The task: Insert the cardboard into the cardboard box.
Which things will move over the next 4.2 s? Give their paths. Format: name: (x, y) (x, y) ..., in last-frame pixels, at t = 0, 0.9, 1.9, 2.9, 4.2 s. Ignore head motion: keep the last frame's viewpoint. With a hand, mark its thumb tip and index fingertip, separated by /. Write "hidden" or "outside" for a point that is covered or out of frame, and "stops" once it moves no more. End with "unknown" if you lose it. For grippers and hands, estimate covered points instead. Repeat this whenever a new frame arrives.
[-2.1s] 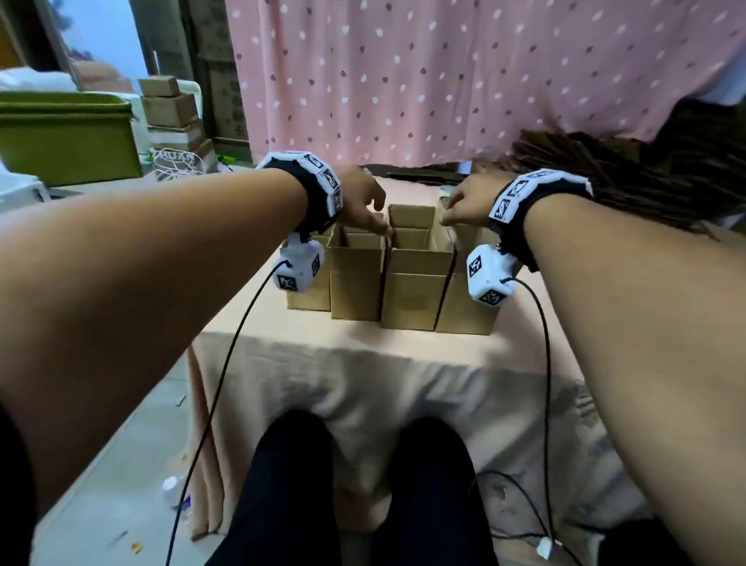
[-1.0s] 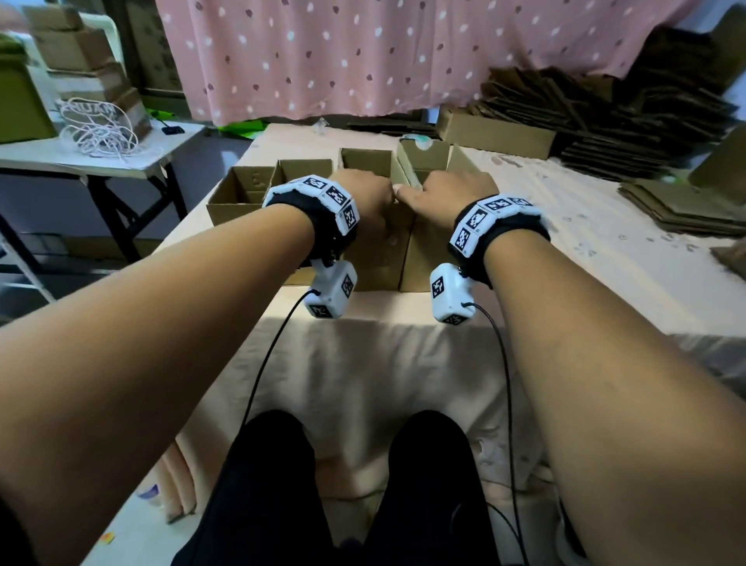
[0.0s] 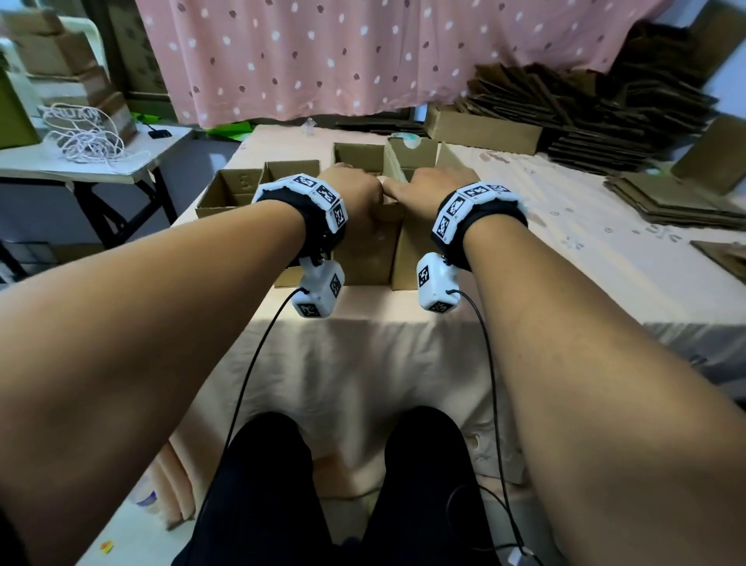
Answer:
medium open brown cardboard box: (368, 224) (368, 114) (425, 15) (472, 77) (473, 100)
left hand: (383, 228)/(363, 213) (371, 137)/(351, 130) (443, 36)/(406, 24) outside (397, 178)/(390, 180)
right hand: (382, 179)/(417, 201) (402, 192)/(419, 118) (400, 124)/(480, 35) (428, 101)/(544, 46) (450, 103)/(548, 94)

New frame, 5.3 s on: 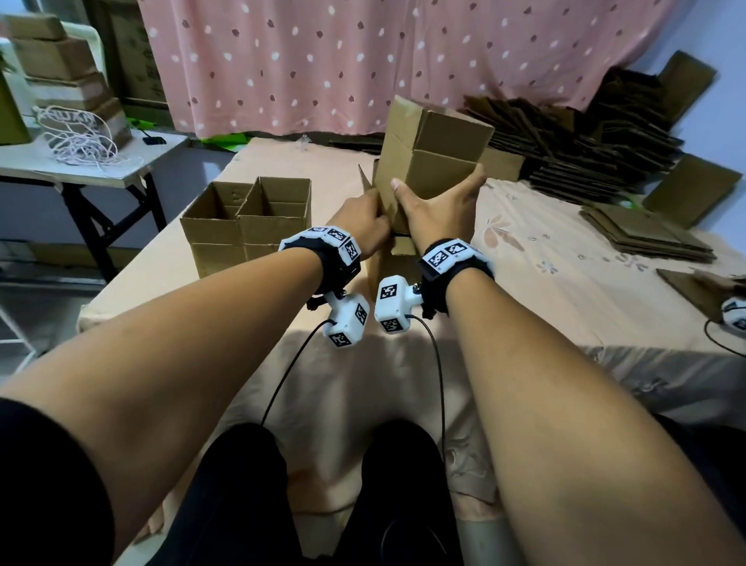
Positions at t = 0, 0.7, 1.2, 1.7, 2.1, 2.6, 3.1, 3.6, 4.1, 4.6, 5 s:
medium open brown cardboard box: (427, 166) (420, 166) (419, 163) (419, 169) (419, 172) (419, 175) (404, 173) (406, 178) (410, 179) (405, 185) (402, 190)
left hand: (382, 219)/(382, 218) (404, 148)/(385, 114) (374, 113)/(394, 125) (423, 104)/(410, 125) (413, 114)/(406, 126) (408, 121)/(388, 126) (381, 136)/(380, 155) (396, 140)/(394, 150) (399, 153)/(390, 148) (400, 162)/(395, 152) (400, 189)/(390, 174)
right hand: (397, 179)/(477, 165) (421, 172)/(473, 151) (468, 82)/(456, 103) (455, 104)/(437, 123) (448, 117)/(433, 127) (455, 113)/(446, 121) (434, 108)/(424, 115) (438, 127)/(442, 124) (440, 157)/(429, 174) (428, 170)/(419, 180) (425, 197)/(427, 179)

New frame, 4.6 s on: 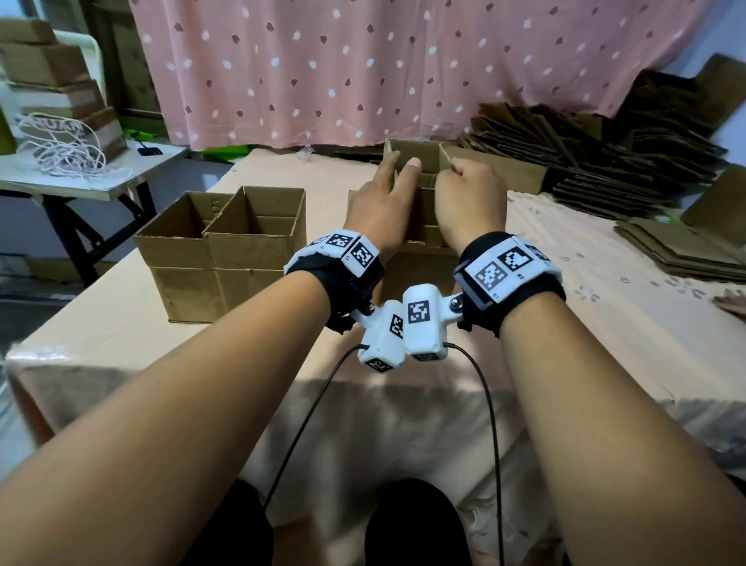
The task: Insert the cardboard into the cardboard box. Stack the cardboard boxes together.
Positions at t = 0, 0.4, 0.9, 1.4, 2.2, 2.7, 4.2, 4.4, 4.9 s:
medium open brown cardboard box: (422, 196) (417, 202) (418, 204) (418, 207) (418, 215) (415, 207) (420, 212) stops
left hand: (415, 167)/(408, 157) (415, 201)/(402, 183) (420, 202)/(405, 181) (423, 197)/(401, 194) (420, 202)/(403, 191) (416, 207)/(389, 185) (251, 155)/(241, 194) (243, 199)/(253, 197) (246, 207)/(236, 187)
right hand: (451, 178)/(439, 189) (447, 211)/(447, 190) (446, 209)/(446, 190) (448, 204)/(445, 206) (449, 205)/(452, 208) (444, 210)/(455, 198) (264, 184)/(266, 180) (266, 216)/(274, 191) (292, 228)/(302, 190)

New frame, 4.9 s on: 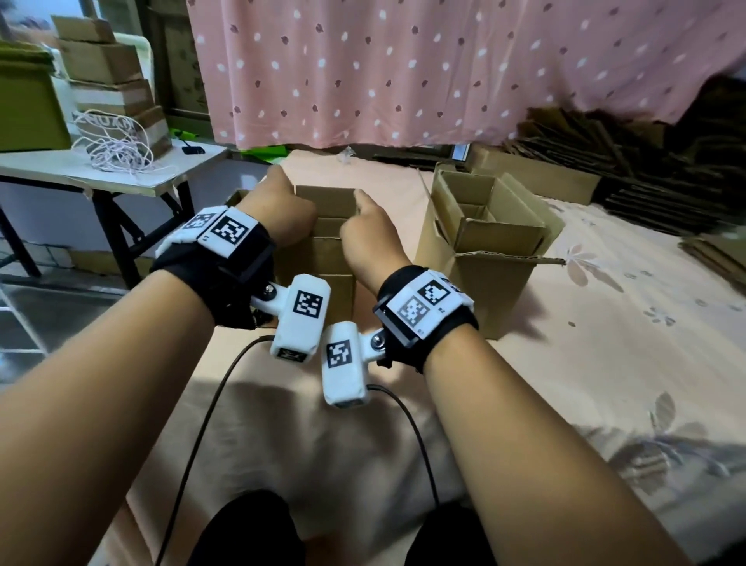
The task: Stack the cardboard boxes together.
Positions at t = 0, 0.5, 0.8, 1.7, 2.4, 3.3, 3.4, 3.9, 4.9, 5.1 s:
smaller open brown cardboard box: (323, 247) (318, 247) (319, 247) (322, 250) (341, 217) (475, 88) (484, 74) (505, 90) (524, 132) (523, 135)
left hand: (303, 207)/(292, 186) (294, 208)/(299, 205) (293, 205)/(299, 203) (288, 210)/(300, 206) (303, 164)/(310, 161) (430, 6)/(430, 11) outside outside/(461, 4) (482, 70)/(476, 61) (482, 70)/(479, 61)
right hand: (352, 231)/(360, 192) (345, 225)/(357, 189) (356, 233)/(361, 216) (360, 231)/(349, 202) (388, 197)/(383, 150) (531, 54)/(513, 38) (552, 45)/(535, 11) (561, 67)/(533, 46) (568, 108)/(544, 99) (570, 115)/(541, 98)

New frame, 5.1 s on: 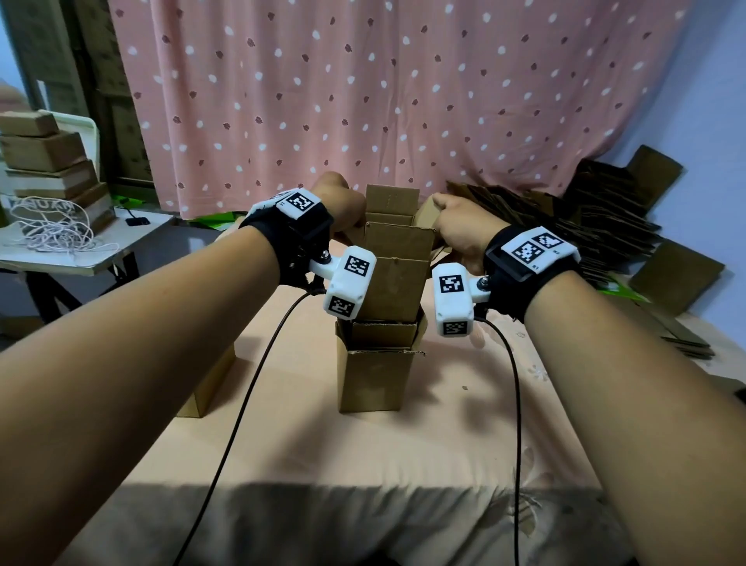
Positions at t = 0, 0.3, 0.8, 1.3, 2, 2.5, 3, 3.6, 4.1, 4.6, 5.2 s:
smaller open brown cardboard box: (394, 256) (389, 264) (379, 276) (357, 275) (352, 281) (283, 281) (285, 282) stops
left hand: (355, 213)/(356, 202) (349, 219)/(351, 216) (339, 235)/(344, 242) (319, 246)/(325, 243) (311, 270)/(327, 265) (236, 258)/(244, 259) (246, 277)/(262, 272) (251, 285)/(263, 270) (248, 292)/(259, 266) (253, 297)/(258, 273) (268, 262)/(241, 239)
right hand: (429, 239)/(412, 221) (427, 250)/(419, 221) (416, 267)/(408, 237) (397, 278)/(391, 250) (391, 283)/(386, 236) (321, 281)/(317, 249) (328, 289)/(320, 257) (332, 294)/(331, 249) (330, 299)/(329, 249) (330, 306)/(329, 252) (314, 270)/(333, 244)

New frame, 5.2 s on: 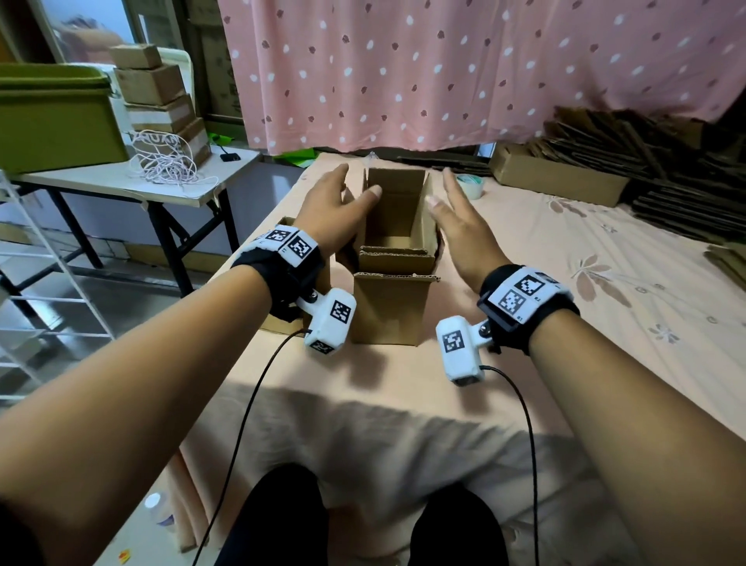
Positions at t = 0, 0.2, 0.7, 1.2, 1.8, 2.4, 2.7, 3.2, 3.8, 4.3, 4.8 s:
left hand: (377, 185)/(345, 163) (375, 138)/(350, 108) (396, 189)/(380, 160) (390, 205)/(382, 171) (391, 211)/(380, 181) (391, 216)/(379, 189) (391, 222)/(380, 192) (388, 234)/(380, 193) (384, 236)/(378, 195) stops
right hand: (428, 194)/(446, 167) (456, 154)/(474, 127) (411, 191)/(422, 161) (415, 207)/(423, 178) (407, 218)/(419, 188) (404, 223)/(418, 195) (402, 228)/(417, 197) (397, 239)/(416, 199) (397, 239)/(415, 201) (403, 234)/(421, 197) (393, 234)/(416, 200)

